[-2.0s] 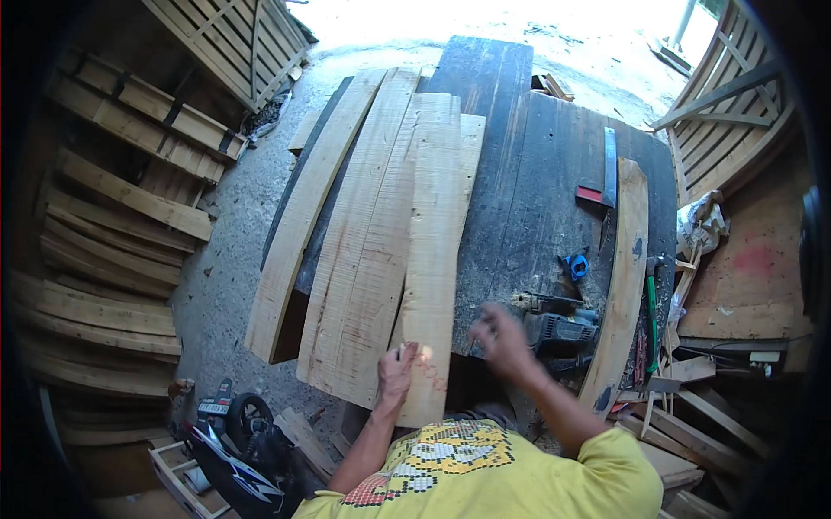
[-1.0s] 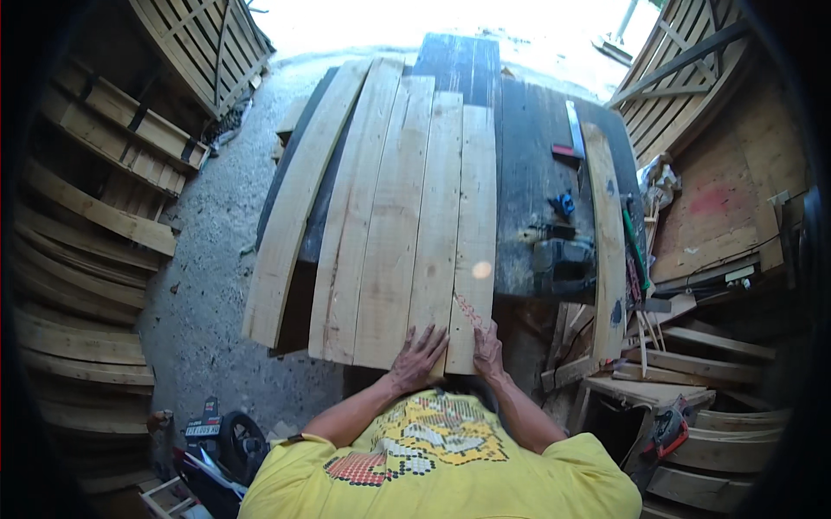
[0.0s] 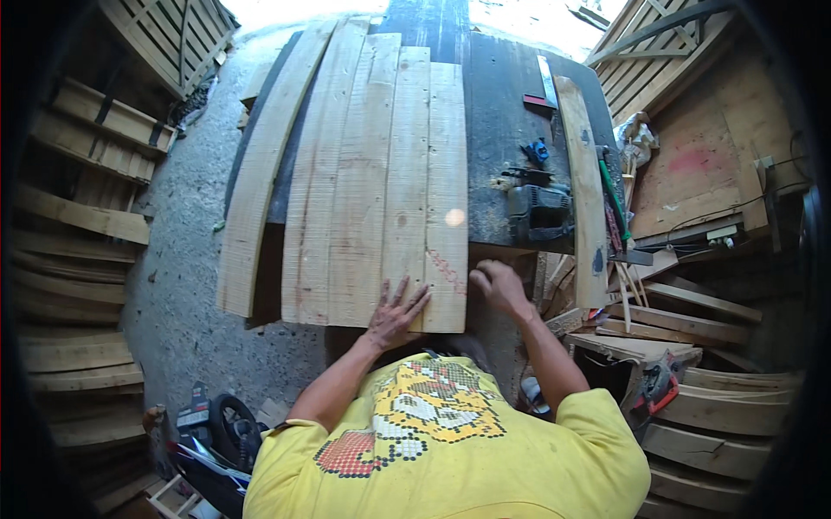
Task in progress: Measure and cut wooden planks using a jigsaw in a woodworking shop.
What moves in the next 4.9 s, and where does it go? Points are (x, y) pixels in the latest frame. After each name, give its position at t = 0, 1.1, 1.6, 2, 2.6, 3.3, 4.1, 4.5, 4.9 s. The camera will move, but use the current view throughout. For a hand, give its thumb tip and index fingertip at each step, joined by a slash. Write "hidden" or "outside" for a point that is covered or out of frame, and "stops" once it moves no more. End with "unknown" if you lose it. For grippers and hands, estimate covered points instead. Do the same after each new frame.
wooden plank with dark stains: (587, 186) (587, 186) (587, 186) (587, 186) (587, 186) (587, 186) (587, 186) (581, 184) (529, 188)
blue tape measure: (536, 153) (483, 211) (446, 315) (490, 305) (492, 311) (510, 307) (562, 167) stops
left hand: (420, 337)/(430, 295) (405, 261)/(405, 258) (348, 298)/(350, 303) (287, 295)/(282, 295) (284, 294)/(281, 295) (282, 292)/(279, 292) (431, 400)/(428, 399) (421, 356)/(417, 354) (424, 332)/(418, 325)
right hand: (478, 269)/(484, 262) (481, 223)/(477, 197) (437, 322)/(438, 309) (487, 307)/(487, 301) (488, 311)/(489, 307) (506, 307)/(508, 301) (564, 165)/(570, 156) (595, 259)/(589, 272) (542, 288)/(530, 297)

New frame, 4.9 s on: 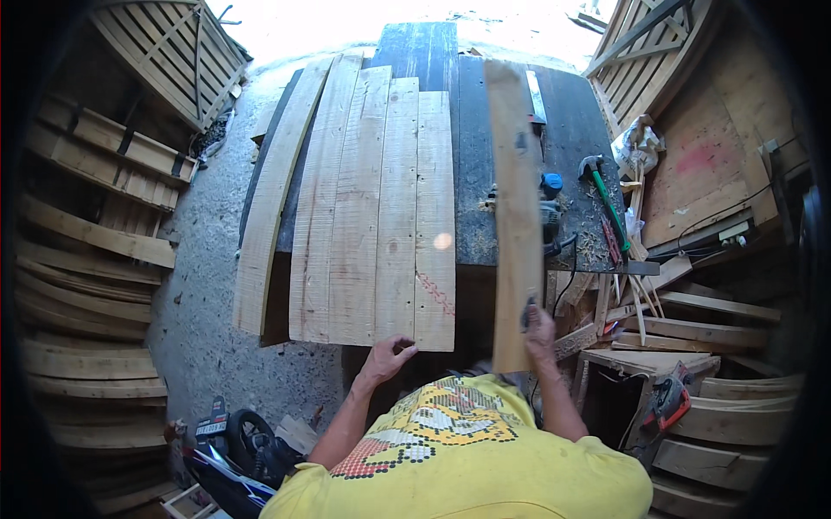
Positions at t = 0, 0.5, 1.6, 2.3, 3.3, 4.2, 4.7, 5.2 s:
wooden plank with dark stains: (518, 208) (479, 211) stops
dark pencil: (520, 178) (520, 178) (515, 174) (312, 217) (416, 170) (501, 199) (526, 164) (517, 176)
left hand: (415, 350)/(412, 344) (381, 348)/(378, 340) (497, 280)/(449, 252) (503, 272)/(460, 249) unknown
right hand: (531, 306)/(524, 315) (491, 288)/(494, 300) (520, 177)/(523, 174) (324, 210)/(317, 212) (426, 169)/(422, 167) (513, 194)/(502, 195) (528, 176)/(527, 169) (464, 247)/(469, 242)

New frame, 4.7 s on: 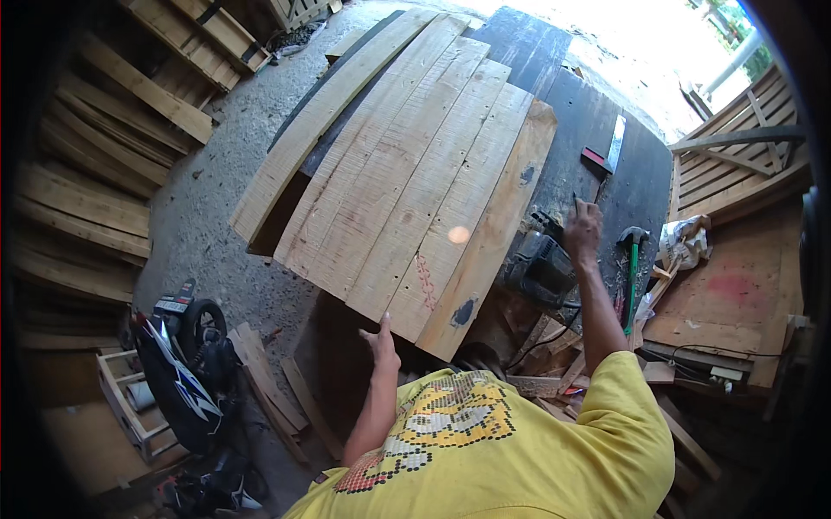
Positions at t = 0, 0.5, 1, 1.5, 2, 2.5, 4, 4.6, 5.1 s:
wooden plank with red writing: (467, 208) (479, 208) (498, 219) hidden hidden hidden hidden hidden hidden
pale wooden plank with nail holes: (431, 187) (432, 179) (445, 192) (500, 220) (504, 206) hidden hidden hidden hidden
wide pale wooden plank: (391, 166) (391, 166) (391, 166) (395, 155) (413, 168) (503, 208) hidden hidden hidden
long plank with reddish streak: (353, 144) (353, 144) (353, 144) (353, 144) (353, 144) (365, 133) (526, 212) (503, 202) (503, 202)
left hand: (390, 321)/(353, 316) (371, 312)/(364, 319) (368, 322)/(377, 323) (336, 276)/(338, 279) (347, 315)/(361, 310) (313, 221)/(306, 224) (442, 239)/(434, 236) (493, 275)/(505, 239) (498, 244)/(506, 213)
right hand: (571, 215)/(573, 208) (476, 251)/(484, 248) (442, 259)/(458, 260) (476, 292)/(488, 289) (417, 249)/(423, 251) (483, 305)/(489, 301) (482, 317)/(516, 315) (547, 333)/(562, 334) (416, 408)/(415, 414)

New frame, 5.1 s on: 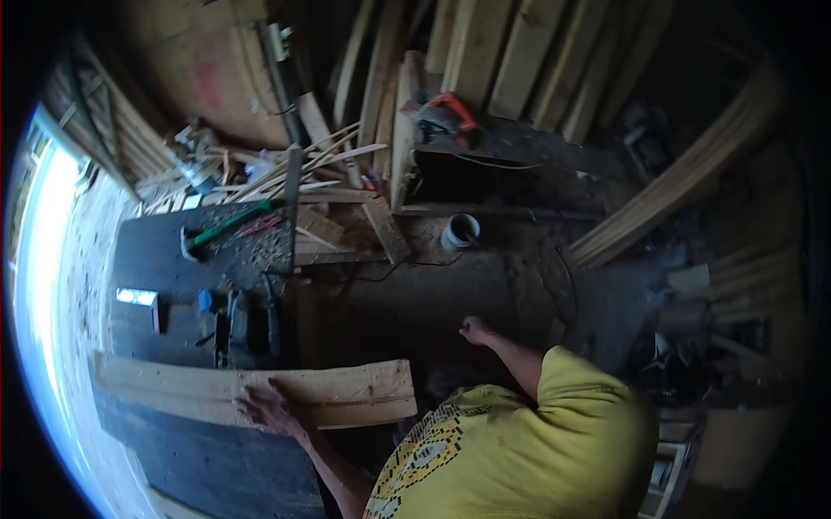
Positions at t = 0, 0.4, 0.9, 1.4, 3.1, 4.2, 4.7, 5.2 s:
long-handled metal pincers: hidden hidden hidden hidden (645, 108) (339, 512) (202, 435) (188, 430)
left hand: (267, 383)/(240, 390) (255, 378)/(229, 388) (483, 300)/(481, 298) (526, 251)/(520, 256) (586, 250)/(559, 249) (346, 506)/(348, 503) (213, 441)/(216, 444) (188, 433)/(193, 434)
right hand: (458, 334)/(465, 329) (535, 382)/(537, 379) (562, 318)/(564, 321) (608, 260)/(608, 262) (672, 90)/(668, 87) (247, 424)/(239, 411) (201, 397)/(182, 365) (204, 403)/(181, 370)

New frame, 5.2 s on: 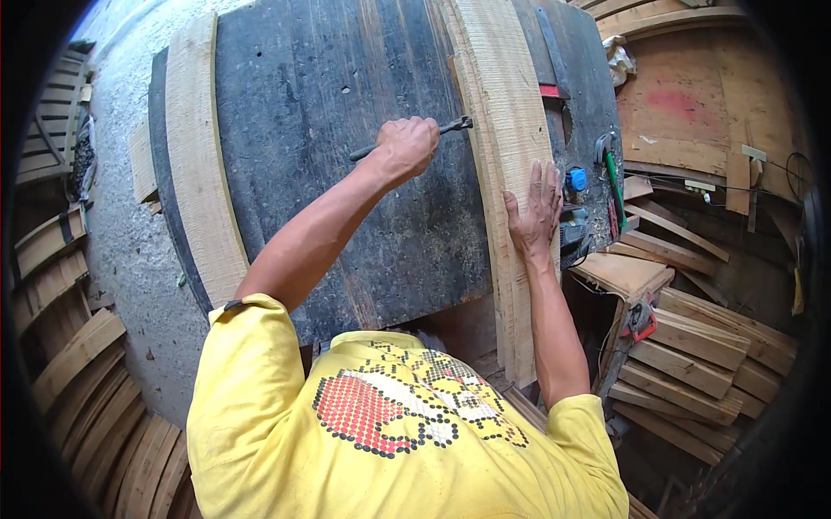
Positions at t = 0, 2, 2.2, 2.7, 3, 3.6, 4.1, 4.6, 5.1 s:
long-handled metal pincers: (426, 134) (447, 148) (436, 162) (434, 129) (426, 141) stops
left hand: (424, 135)/(417, 138) (429, 163)/(431, 162) (428, 177)/(425, 177) (421, 146)/(422, 147) (427, 145)/(423, 141) (428, 138)/(424, 132) (429, 139)/(427, 132) (429, 152)/(427, 144) (429, 146)/(426, 138)

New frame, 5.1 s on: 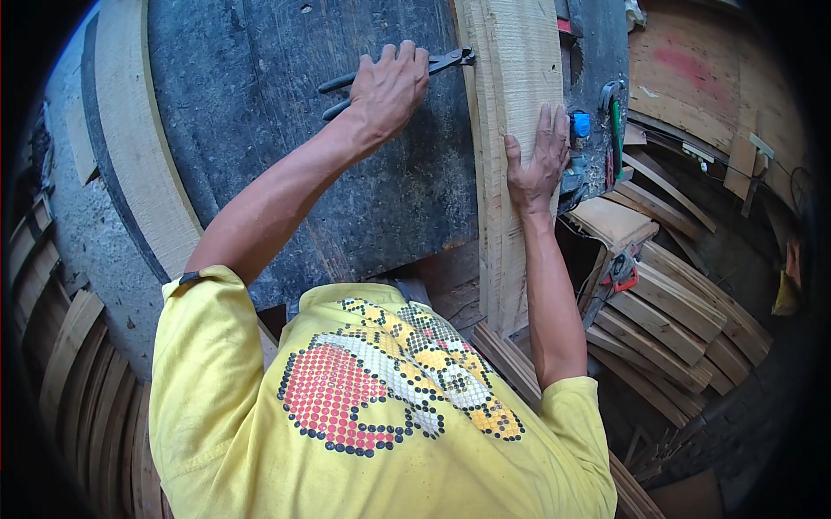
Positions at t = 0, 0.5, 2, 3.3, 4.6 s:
long-handled metal pincers: (409, 71) (404, 62) (407, 8) (434, 43) (402, 30)
left hand: (412, 73)/(408, 64) (412, 55)/(411, 44) (396, 2)/(398, 13) (424, 68)/(427, 67) (416, 11)/(404, 26)

